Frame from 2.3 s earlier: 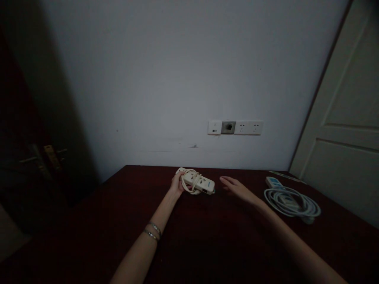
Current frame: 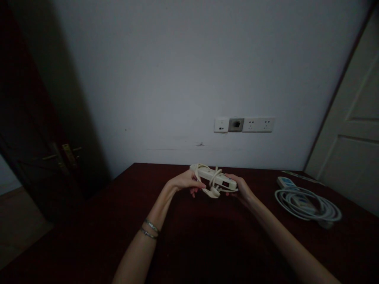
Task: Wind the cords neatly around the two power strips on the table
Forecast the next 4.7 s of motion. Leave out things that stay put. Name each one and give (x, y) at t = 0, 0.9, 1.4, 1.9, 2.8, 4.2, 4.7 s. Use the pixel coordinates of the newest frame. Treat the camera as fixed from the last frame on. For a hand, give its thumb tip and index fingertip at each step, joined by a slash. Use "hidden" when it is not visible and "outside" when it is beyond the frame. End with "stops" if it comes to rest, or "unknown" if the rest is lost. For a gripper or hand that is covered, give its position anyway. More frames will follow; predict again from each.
cream-white power strip with cord and plug: (214, 178) (218, 170) (215, 167) (216, 167) (212, 170) (214, 172) (215, 175)
left hand: (208, 188)/(202, 189) (194, 176)/(194, 177) (190, 167)/(190, 172) (190, 165)/(191, 168) (196, 164)/(198, 164) (196, 167)/(194, 158) (202, 176)/(205, 166)
right hand: (225, 175)/(221, 179) (230, 171)/(224, 173) (227, 173)/(221, 171) (226, 173)/(220, 170) (221, 177)/(217, 175) stops

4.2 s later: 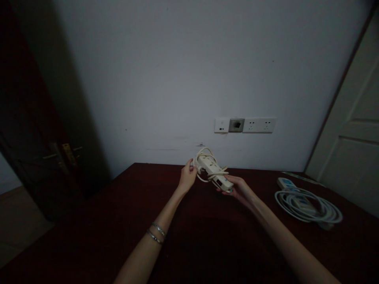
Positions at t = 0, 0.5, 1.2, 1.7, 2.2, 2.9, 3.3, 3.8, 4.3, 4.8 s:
cream-white power strip with cord and plug: (214, 173) (215, 175) (216, 172) (223, 179) (215, 183) (232, 166) (224, 173) (229, 181) (211, 165) (198, 163)
left hand: (196, 167)/(193, 158) (202, 176)/(204, 167) (194, 165)/(196, 162) (183, 149)/(185, 153) (182, 151)/(184, 161) (199, 163)/(201, 180) (218, 167)/(237, 186) (224, 172)/(231, 171) (208, 163)/(204, 154) (196, 162)/(191, 155)
right hand: (224, 177)/(218, 177) (224, 176)/(218, 178) (229, 176)/(224, 172) (243, 180)/(234, 169) (245, 180)/(230, 174) (256, 171)/(251, 157) (246, 174)/(243, 163) (240, 170)/(235, 156) (217, 205)/(205, 188) (201, 217)/(199, 204)

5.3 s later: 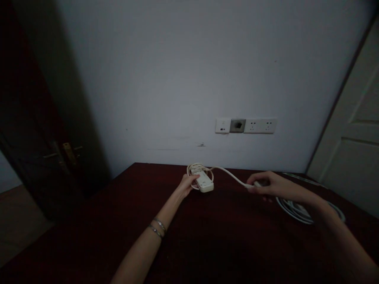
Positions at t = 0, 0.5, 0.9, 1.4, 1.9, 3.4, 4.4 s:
cream-white power strip with cord and plug: (202, 179) (212, 193) (212, 196) (209, 198) (207, 196) (213, 191) (209, 191)
left hand: (200, 176)/(199, 174) (210, 190)/(211, 187) (210, 193)/(209, 189) (206, 195)/(205, 190) (202, 186)/(204, 183) (206, 176)/(208, 174) (207, 173)/(209, 171)
right hand: (248, 191)/(248, 191) (251, 184)/(252, 187) (249, 189)/(249, 192) (248, 227)/(249, 223) (231, 223)/(231, 221) (264, 154)/(247, 154) (219, 186)/(211, 175)

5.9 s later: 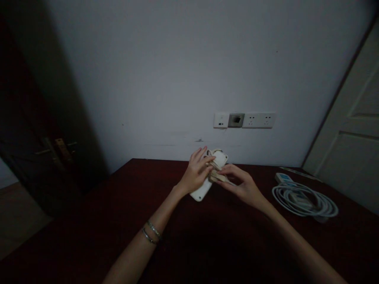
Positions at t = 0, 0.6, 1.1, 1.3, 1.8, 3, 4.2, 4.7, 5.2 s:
cream-white power strip with cord and plug: (208, 175) (211, 176) (214, 179) (215, 179) (218, 180) (212, 175) (214, 177) (212, 174) (216, 176)
left hand: (210, 167)/(214, 159) (216, 179)/(218, 167) (221, 180)/(212, 164) (221, 180)/(211, 164) (224, 181)/(212, 165) (218, 183)/(205, 163) (217, 183)/(211, 168) (215, 179)/(209, 167) (220, 184)/(212, 164)
right hand: (220, 183)/(219, 177) (224, 173)/(226, 168) (224, 171)/(226, 164) (225, 170)/(230, 167) (226, 170)/(232, 169) (225, 167)/(222, 169) (219, 152)/(221, 158) (220, 124)/(222, 133) (230, 108)/(234, 114)

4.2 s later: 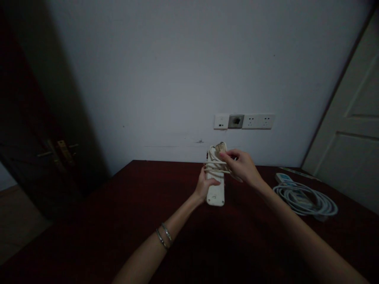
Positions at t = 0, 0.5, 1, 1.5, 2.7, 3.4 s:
cream-white power strip with cord and plug: (216, 177) (214, 175) (218, 176) (221, 178) (219, 182) (229, 198)
left hand: (219, 183)/(212, 168) (217, 179)/(211, 167) (222, 184)/(213, 165) (222, 189)/(220, 169) (201, 155)/(201, 143) (211, 136)/(209, 145)
right hand: (221, 152)/(222, 158) (221, 125)/(223, 134) (231, 110)/(235, 115) (247, 93)/(252, 97) (207, 85)/(214, 98) (215, 84)/(222, 92)

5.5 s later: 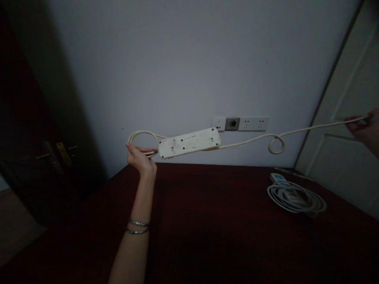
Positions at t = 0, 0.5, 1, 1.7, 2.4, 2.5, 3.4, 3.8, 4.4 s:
cream-white power strip with cord and plug: (189, 143) (151, 175) (175, 184) (196, 197) (205, 201) (212, 198) (235, 182) (236, 184) (240, 181)
left hand: (126, 144)/(138, 149) (113, 143)/(126, 153) (131, 137)/(142, 148) (161, 140)/(165, 151) (167, 142)/(171, 153) (170, 142)/(175, 151) (187, 160)/(192, 162) (180, 153)/(183, 155) (181, 164)/(187, 165)

